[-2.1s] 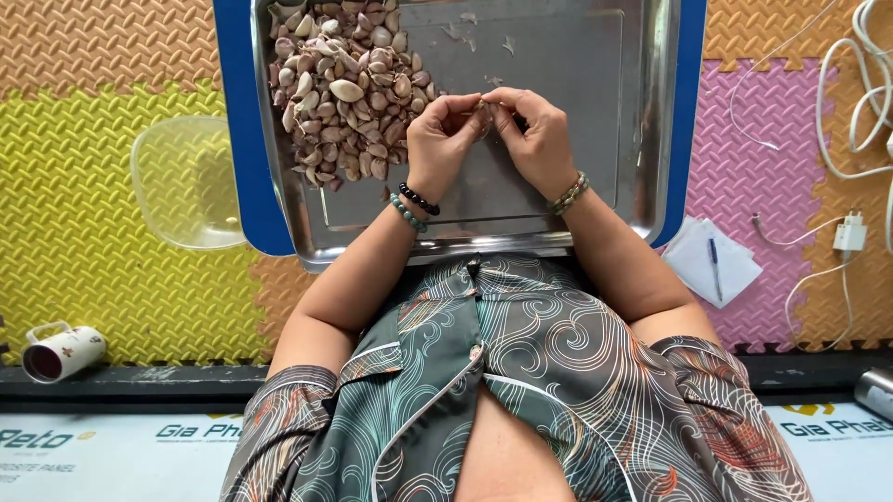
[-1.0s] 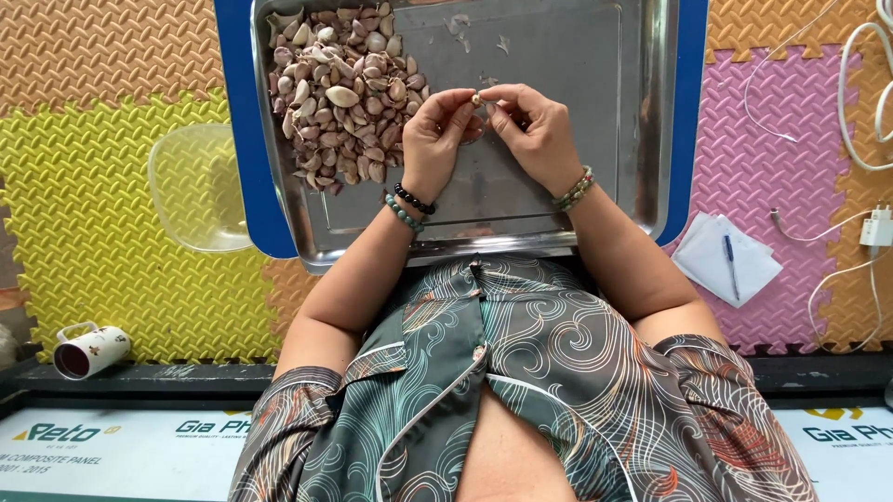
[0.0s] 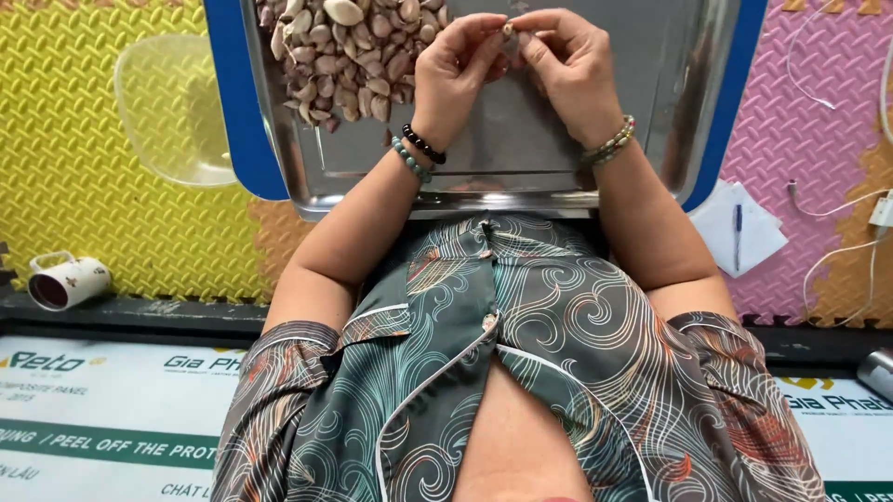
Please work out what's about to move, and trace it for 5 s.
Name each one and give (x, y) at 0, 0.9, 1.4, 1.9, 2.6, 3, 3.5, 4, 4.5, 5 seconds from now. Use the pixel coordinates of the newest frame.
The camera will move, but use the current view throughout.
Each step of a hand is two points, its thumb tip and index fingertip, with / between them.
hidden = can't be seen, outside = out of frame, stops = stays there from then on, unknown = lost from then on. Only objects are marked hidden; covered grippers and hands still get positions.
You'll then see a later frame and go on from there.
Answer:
small garlic clove: (508, 31) (527, 22) (531, 17) (535, 11) (517, 13) (516, 20) (514, 15) (520, 18) (520, 26) (520, 27)
left hand: (499, 41)/(503, 25) (487, 49)/(488, 54) (543, 200)/(540, 187) (513, 13)/(504, 43) (506, 22)/(517, 10) (512, 32)/(516, 11) (504, 26)/(511, 11) (506, 30)/(520, 13) (507, 34)/(515, 22) (506, 36)/(516, 25)
right hand: (518, 35)/(513, 27) (526, 23)/(525, 55) (541, 3)/(539, 45) (542, 6)/(536, 40) (529, 21)/(524, 4) (527, 24)/(520, 17) (531, 22)/(522, 8) (534, 30)/(523, 18) (533, 28)/(524, 20) (543, 18)/outside

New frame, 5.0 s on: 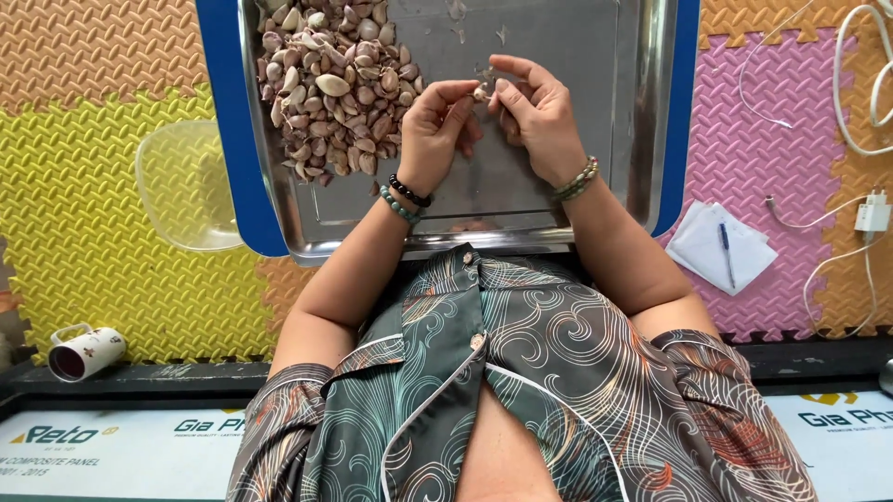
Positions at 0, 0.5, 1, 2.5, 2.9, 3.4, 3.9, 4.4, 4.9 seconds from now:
right hand: (498, 83)/(489, 61) (488, 91)/(484, 89) (491, 89)/(486, 85) (489, 91)/(483, 89) (497, 90)/(490, 84) (483, 99)/(480, 91) (494, 89)/(487, 83) (485, 97)/(480, 92) (487, 99)/(477, 86)

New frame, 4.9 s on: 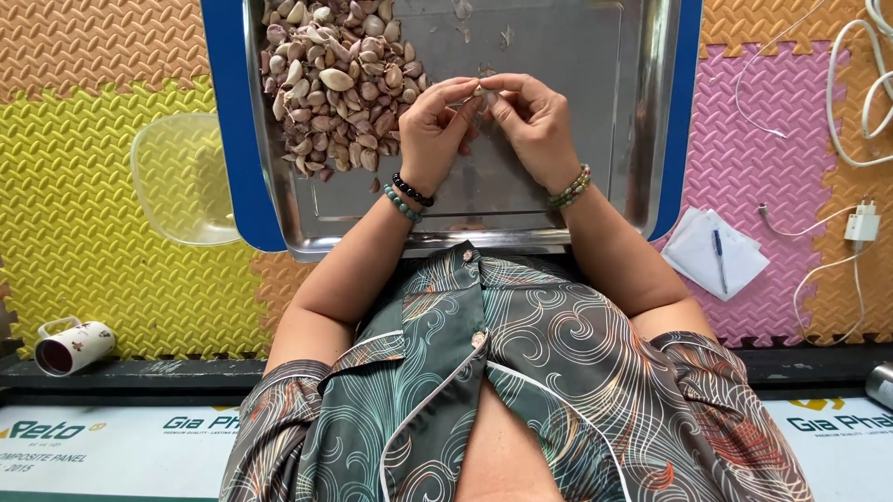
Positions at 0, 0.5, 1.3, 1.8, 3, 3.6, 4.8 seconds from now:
right hand: (491, 99)/(481, 86) (493, 98)/(483, 89) (520, 76)/(513, 63) (491, 101)/(483, 87) (532, 71)/(525, 58) (497, 91)/(489, 79) (488, 101)/(482, 89)

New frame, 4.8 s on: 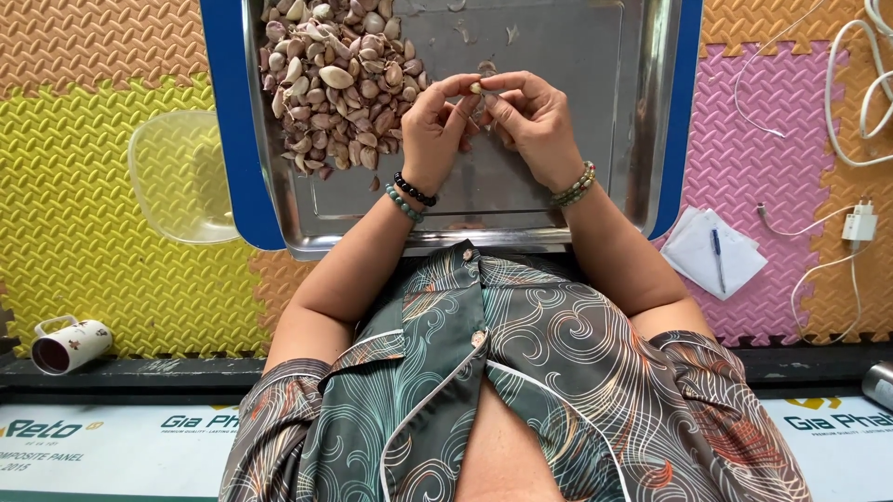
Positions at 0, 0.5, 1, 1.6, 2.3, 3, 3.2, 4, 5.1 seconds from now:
right hand: (488, 100)/(482, 88) (496, 91)/(487, 86) (505, 83)/(499, 65) (493, 95)/(488, 86) (496, 94)/(488, 89) (493, 92)/(486, 87) (489, 101)/(484, 86) (502, 86)/(496, 81) (491, 96)/(482, 87)

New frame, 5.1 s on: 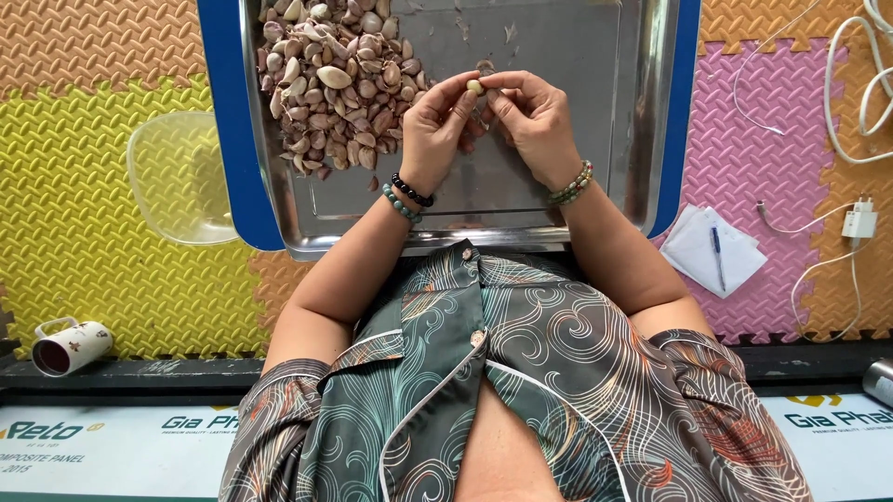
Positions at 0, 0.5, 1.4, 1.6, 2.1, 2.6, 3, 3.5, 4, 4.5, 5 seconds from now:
small garlic clove: (474, 86) (480, 86) (153, 119) hidden hidden hidden hidden hidden hidden hidden hidden
left hand: (474, 95)/(479, 77) (477, 96)/(482, 77) (165, 116)/(146, 118) (175, 108)/(149, 96) (422, 81)/(429, 85) (472, 70)/(485, 58) (465, 79)/(469, 69) (472, 82)/(475, 76) (476, 89)/(473, 87) stops
right hand: (489, 95)/(481, 86) (497, 86)/(487, 83) (497, 83)/(498, 79) (497, 84)/(497, 82) (500, 80)/(498, 78) (516, 68)/(511, 57) (490, 93)/(483, 75) stops

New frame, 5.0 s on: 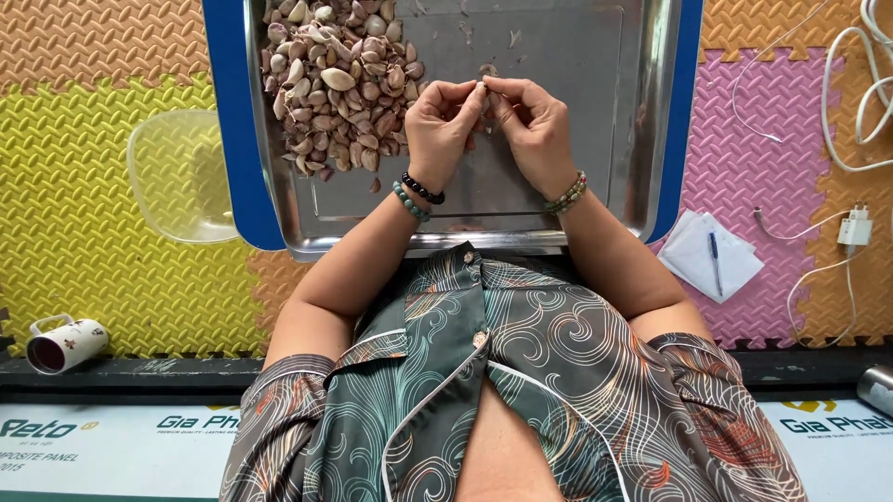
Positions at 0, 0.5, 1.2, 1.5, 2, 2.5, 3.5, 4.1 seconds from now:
left hand: (481, 93)/(476, 96) (487, 98)/(482, 93) (477, 87)/(477, 76) (482, 92)/(482, 81) (486, 95)/(485, 89) (486, 94)/(487, 80) (468, 81)/(474, 73) (481, 96)/(481, 78)
right hand: (492, 98)/(485, 84) (498, 95)/(490, 83) (509, 85)/(508, 56) (497, 94)/(489, 79) (504, 88)/(492, 82) (515, 75)/(506, 63) (501, 85)/(490, 77) (498, 90)/(489, 82)

